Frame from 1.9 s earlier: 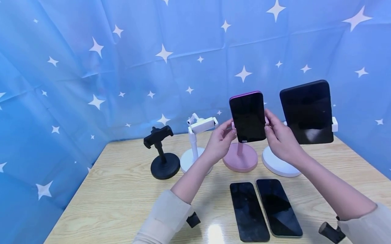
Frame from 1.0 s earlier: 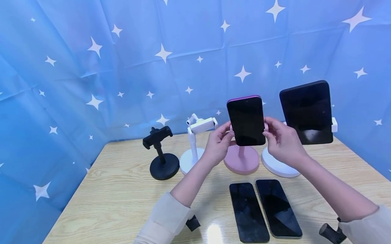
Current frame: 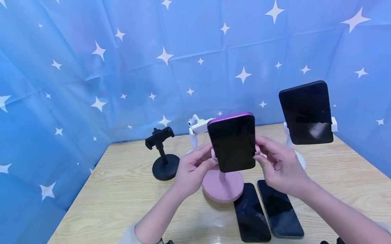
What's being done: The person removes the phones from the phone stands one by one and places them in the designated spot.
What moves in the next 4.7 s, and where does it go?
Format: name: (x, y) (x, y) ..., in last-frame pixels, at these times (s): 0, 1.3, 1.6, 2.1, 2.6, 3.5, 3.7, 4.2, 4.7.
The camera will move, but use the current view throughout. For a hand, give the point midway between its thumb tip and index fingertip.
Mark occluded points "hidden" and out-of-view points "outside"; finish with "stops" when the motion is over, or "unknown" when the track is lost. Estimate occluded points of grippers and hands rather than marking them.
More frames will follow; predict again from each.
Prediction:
phone with purple edges: (233, 143) (213, 171) (211, 173) (209, 173) (208, 173) (203, 172) (203, 170) (205, 168) (206, 174)
pink phone stand: (223, 176) (208, 198) (207, 198) (206, 199) (205, 199) (198, 205) stops
left hand: (222, 152) (206, 183) (204, 182) (203, 182) (214, 173) (215, 175) (215, 177) stops
right hand: (257, 149) (236, 173) (235, 173) (237, 171) (207, 180) (194, 159) (195, 159) (195, 163) (196, 166)

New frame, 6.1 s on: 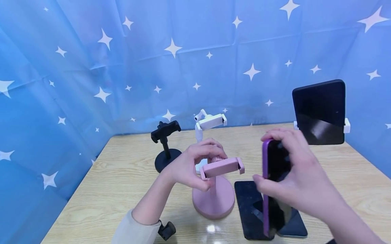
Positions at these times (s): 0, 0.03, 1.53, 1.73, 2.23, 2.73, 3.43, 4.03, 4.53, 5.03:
pink phone stand: (213, 184) (214, 183) (245, 147) (242, 146) (241, 145) (241, 144) (240, 145) (240, 145) (239, 144) (243, 141)
left hand: (224, 171) (225, 170) (266, 134) (265, 132) (264, 128) (264, 126) (264, 126) (262, 126) (258, 124) (248, 124)

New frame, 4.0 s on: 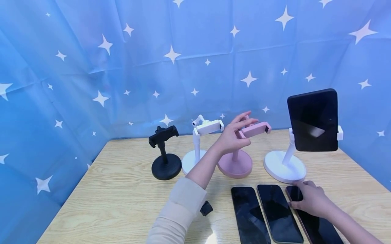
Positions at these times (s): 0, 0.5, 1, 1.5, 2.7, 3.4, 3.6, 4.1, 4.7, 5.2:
phone in black case: (313, 121) (313, 121) (313, 121) (313, 121) (313, 121) (311, 121) (312, 118) (312, 120) (269, 135) (235, 146)
white phone stand: (290, 150) (290, 150) (290, 150) (290, 150) (293, 153) (293, 153) (293, 151) (288, 157) (247, 172) (217, 180)
left hand: (259, 131) (255, 130) (245, 129) (267, 155) (299, 131) (300, 130) (301, 128) (297, 132) (254, 151) (225, 161)
right hand: (296, 194) (296, 193) (303, 182) (339, 157) (343, 128) (339, 134) (341, 133) (347, 136) (297, 149) (259, 153)

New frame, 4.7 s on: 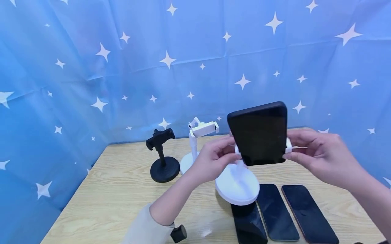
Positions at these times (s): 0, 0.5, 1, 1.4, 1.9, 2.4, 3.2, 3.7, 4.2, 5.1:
phone in black case: (259, 134) (228, 145) (223, 156) (224, 163) (218, 167) (216, 167) (213, 161) (214, 154) (213, 163) hidden
white phone stand: (241, 170) (212, 179) (207, 187) (207, 189) (206, 191) (204, 192) (203, 197) (204, 196) (202, 194) (205, 188)
left hand: (247, 150) (219, 160) (215, 171) (215, 178) (211, 180) (218, 171) (222, 175) (218, 173) (216, 182) (221, 174)
right hand: (287, 147) (252, 152) (245, 160) (245, 166) (242, 168) (243, 163) (197, 156) (200, 147) (198, 151) unknown

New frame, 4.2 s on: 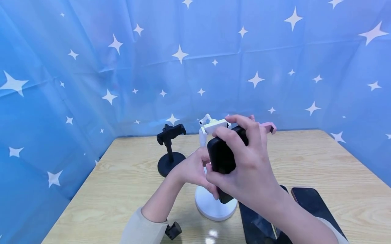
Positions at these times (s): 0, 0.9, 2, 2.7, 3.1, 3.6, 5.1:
phone in black case: (231, 163) hidden (330, 196) (350, 215) (358, 219) (358, 221) (353, 217)
white phone stand: (214, 193) (217, 187) (236, 176) (273, 163) (284, 155) (291, 153) (288, 149)
left hand: (230, 183) (234, 174) (255, 158) (302, 146) (323, 142) (331, 146) (326, 135)

